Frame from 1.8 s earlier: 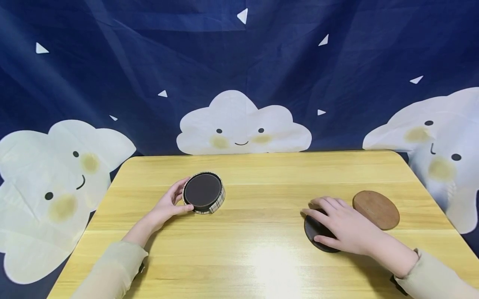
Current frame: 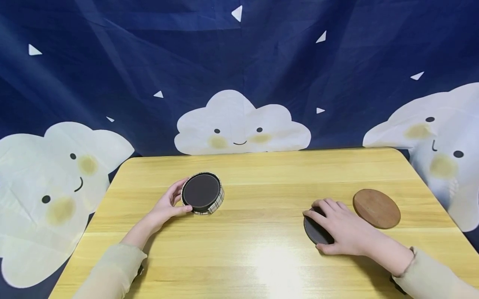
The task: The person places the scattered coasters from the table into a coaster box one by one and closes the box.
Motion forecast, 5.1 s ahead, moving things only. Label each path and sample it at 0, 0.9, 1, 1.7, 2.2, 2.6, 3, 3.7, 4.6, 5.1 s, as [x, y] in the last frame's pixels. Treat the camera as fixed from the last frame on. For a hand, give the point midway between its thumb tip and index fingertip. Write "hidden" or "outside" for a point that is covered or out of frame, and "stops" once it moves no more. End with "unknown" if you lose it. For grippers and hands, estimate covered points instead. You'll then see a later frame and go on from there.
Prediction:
black round coaster: [322, 227] [304, 207] [301, 205] [269, 190] [251, 185] [236, 184] [223, 184] [205, 187] [198, 192] [198, 192]
right hand: [309, 229] [292, 212] [290, 211] [259, 196] [241, 190] [224, 189] [213, 190] [194, 192] [188, 196] [187, 197]

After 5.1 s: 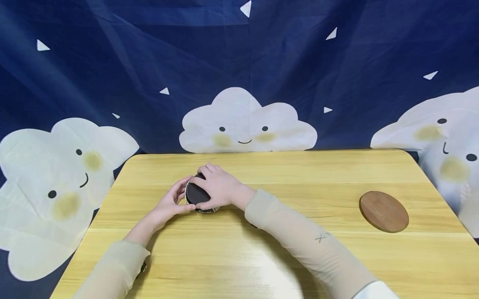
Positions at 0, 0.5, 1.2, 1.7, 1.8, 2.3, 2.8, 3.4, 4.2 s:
right hand: [191, 195] [191, 194] [192, 195] [218, 191] [226, 189] [270, 184] [311, 183] [346, 196] [361, 207]

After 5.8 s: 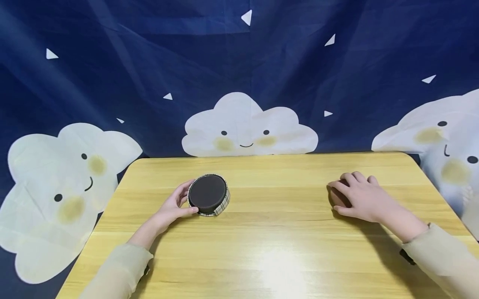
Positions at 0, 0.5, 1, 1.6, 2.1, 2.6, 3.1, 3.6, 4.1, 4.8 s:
brown round coaster: [348, 197] [324, 191] [302, 192] [279, 191] [253, 189] [236, 187] [221, 188] [208, 189] [203, 192] [202, 193]
right hand: [331, 197] [309, 192] [288, 193] [264, 195] [239, 193] [222, 193] [209, 194] [195, 196] [190, 199] [189, 199]

